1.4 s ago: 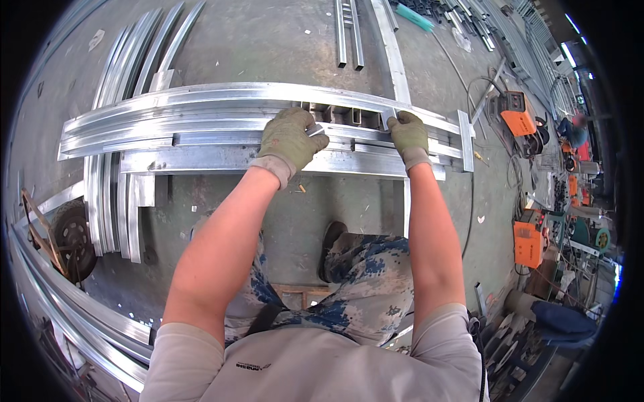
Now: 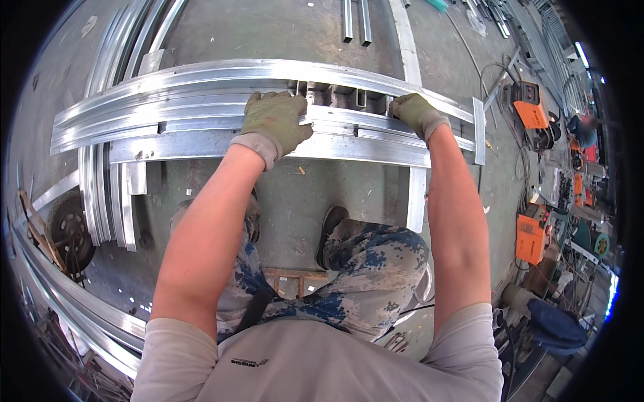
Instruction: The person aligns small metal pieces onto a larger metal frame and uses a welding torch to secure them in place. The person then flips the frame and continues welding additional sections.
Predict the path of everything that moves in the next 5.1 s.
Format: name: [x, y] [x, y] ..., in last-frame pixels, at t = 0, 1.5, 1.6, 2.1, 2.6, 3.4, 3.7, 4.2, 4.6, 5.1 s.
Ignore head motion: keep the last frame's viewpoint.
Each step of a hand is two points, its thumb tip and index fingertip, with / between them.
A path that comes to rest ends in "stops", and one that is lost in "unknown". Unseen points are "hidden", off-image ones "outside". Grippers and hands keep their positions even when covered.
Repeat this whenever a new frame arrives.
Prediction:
short metal tube piece: [389, 106] [377, 101] [375, 100] [372, 99] [389, 103] stops
short metal tube piece: [305, 123] [334, 93] [330, 96] [339, 96] [350, 116] [377, 94] stops
left hand: [306, 131]/[297, 112] [345, 103]/[327, 91] [339, 103]/[320, 88] [348, 103]/[337, 95] [355, 104]/[349, 102] [343, 86]/[336, 76] [341, 83]/[333, 73] [314, 103]/[300, 84] [299, 115]/[293, 96] [301, 114]/[294, 97]
right hand: [392, 108]/[390, 113] [382, 98]/[380, 102] [380, 99]/[378, 102] [382, 94]/[380, 96] [358, 111]/[355, 105] [375, 87]/[386, 89] [374, 84]/[384, 85] [374, 86]/[383, 89] [372, 90]/[377, 90] [377, 108]/[373, 99]

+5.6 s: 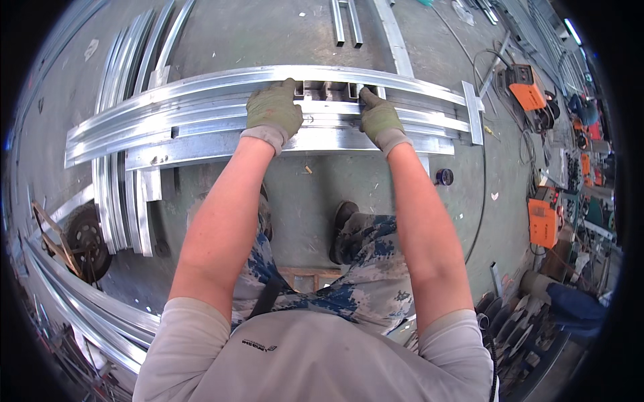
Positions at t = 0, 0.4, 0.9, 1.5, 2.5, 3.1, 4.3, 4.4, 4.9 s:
short metal tube piece: hidden hidden hidden hidden hidden [439, 199] [346, 88] stops
left hand: [297, 106]/[290, 86] [309, 89]/[301, 73] [295, 97]/[292, 88] [274, 122]/[270, 112] [307, 135]/[302, 124] [408, 191]/[406, 167] [281, 64]/[283, 66] [282, 63]/[284, 65] [287, 61]/[288, 62]
right hand: [365, 110]/[358, 94] [456, 196]/[447, 193] [384, 270]/[387, 269] [391, 246]/[388, 258] [381, 255]/[385, 257] [433, 205]/[442, 188] [346, 80]/[358, 78] [342, 81]/[355, 79] [342, 81]/[354, 80]

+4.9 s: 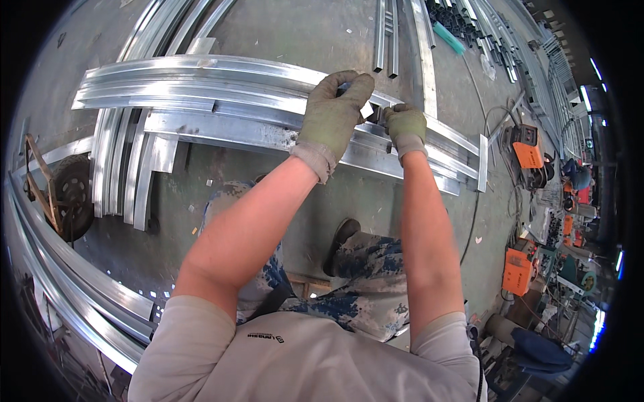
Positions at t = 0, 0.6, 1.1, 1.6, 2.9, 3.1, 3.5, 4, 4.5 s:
short metal tube piece: [363, 107] [373, 114] [377, 111] [377, 112] [373, 104] [372, 104] [375, 114] [371, 112] [365, 107]
left hand: [369, 81]/[362, 80] [381, 89]/[373, 87] [382, 85]/[374, 82] [383, 86]/[376, 82] [379, 83]/[371, 80] [377, 82]/[368, 79] [384, 101]/[378, 102] [358, 70]/[341, 68] [364, 72]/[355, 70]
right hand: [383, 109]/[391, 111] [377, 104]/[382, 112] [382, 108]/[382, 113] [386, 106]/[380, 111] [377, 143]/[381, 139] [379, 130]/[377, 126] [364, 122]/[365, 107] [370, 105]/[373, 113] [364, 102]/[368, 111]

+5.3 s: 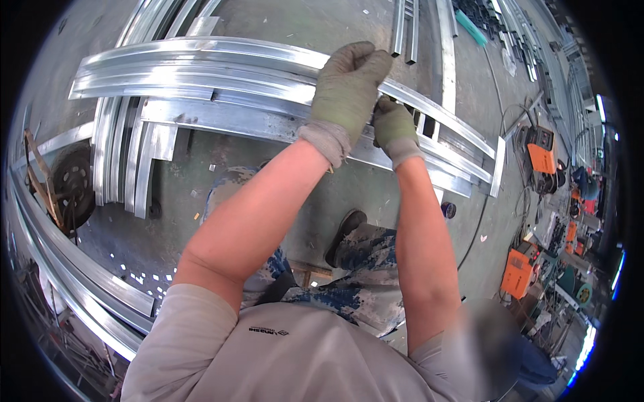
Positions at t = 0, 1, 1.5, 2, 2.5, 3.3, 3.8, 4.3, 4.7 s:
red-handled welding torch: hidden hidden hidden hidden [423, 232] [419, 231] [419, 231] [471, 264] [578, 305]
left hand: [387, 60]/[376, 52] [386, 81]/[387, 84] [320, 92]/[322, 92] [305, 94]/[306, 94] [288, 88]/[287, 84] [289, 94]/[285, 92] [302, 103]/[295, 103] [336, 108]/[328, 105] [336, 106]/[331, 105]
right hand: [376, 112]/[371, 112] [382, 179]/[382, 173] [388, 164]/[384, 157] [464, 216]/[459, 209] [418, 272]/[413, 271] [400, 243]/[408, 242] [407, 240]/[409, 241] [461, 275]/[456, 273] [565, 319]/[567, 304]

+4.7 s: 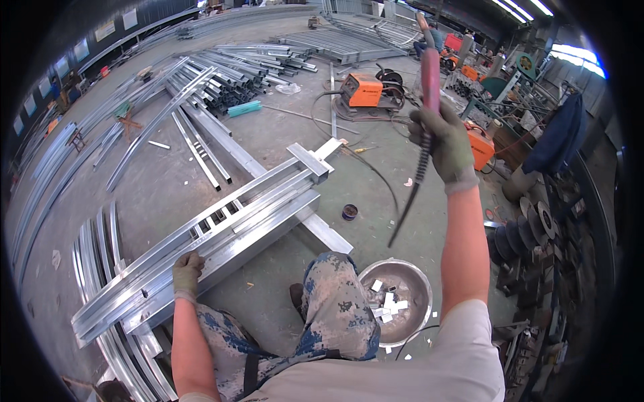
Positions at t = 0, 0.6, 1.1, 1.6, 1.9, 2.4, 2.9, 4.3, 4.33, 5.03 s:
red-handled welding torch: [431, 80] [228, 110] [248, 178] [265, 228] [266, 234] [273, 226] [271, 223] [263, 224] stops
left hand: [195, 252]/[197, 253] [185, 253]/[188, 255] [190, 254]/[192, 255] [188, 260]/[190, 260] [191, 259]/[192, 258] [201, 241]/[182, 231] [229, 216]/[210, 200] [242, 210]/[225, 199] stops
right hand: [425, 104]/[420, 102] [231, 148]/[227, 113] [243, 199]/[242, 176] [257, 224]/[256, 229] [258, 226]/[258, 238] [268, 214]/[266, 225] [268, 212]/[266, 224] [259, 216]/[259, 228] stops

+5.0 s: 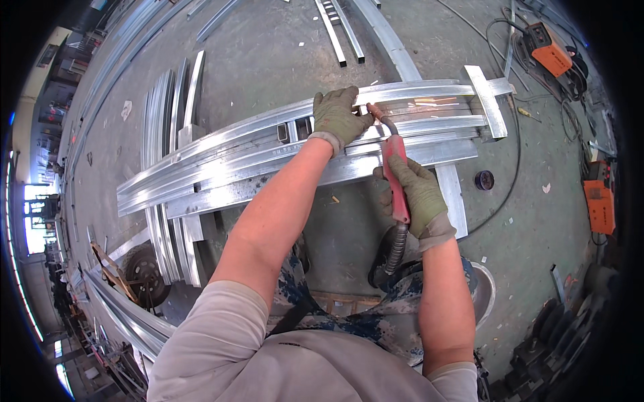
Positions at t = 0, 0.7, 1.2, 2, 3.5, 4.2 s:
red-handled welding torch: [396, 169] [397, 170] [404, 166] [383, 172] [380, 172] [366, 175]
left hand: [372, 119]/[356, 91] [371, 120]/[350, 94] [372, 121]/[352, 91] [358, 122]/[335, 94] [357, 120]/[331, 94] [330, 128]/[309, 99]
right hand: [393, 155]/[387, 162] [394, 155]/[389, 161] [402, 153]/[393, 157] [379, 161]/[374, 167] [375, 159]/[373, 166] [360, 167]/[359, 170]

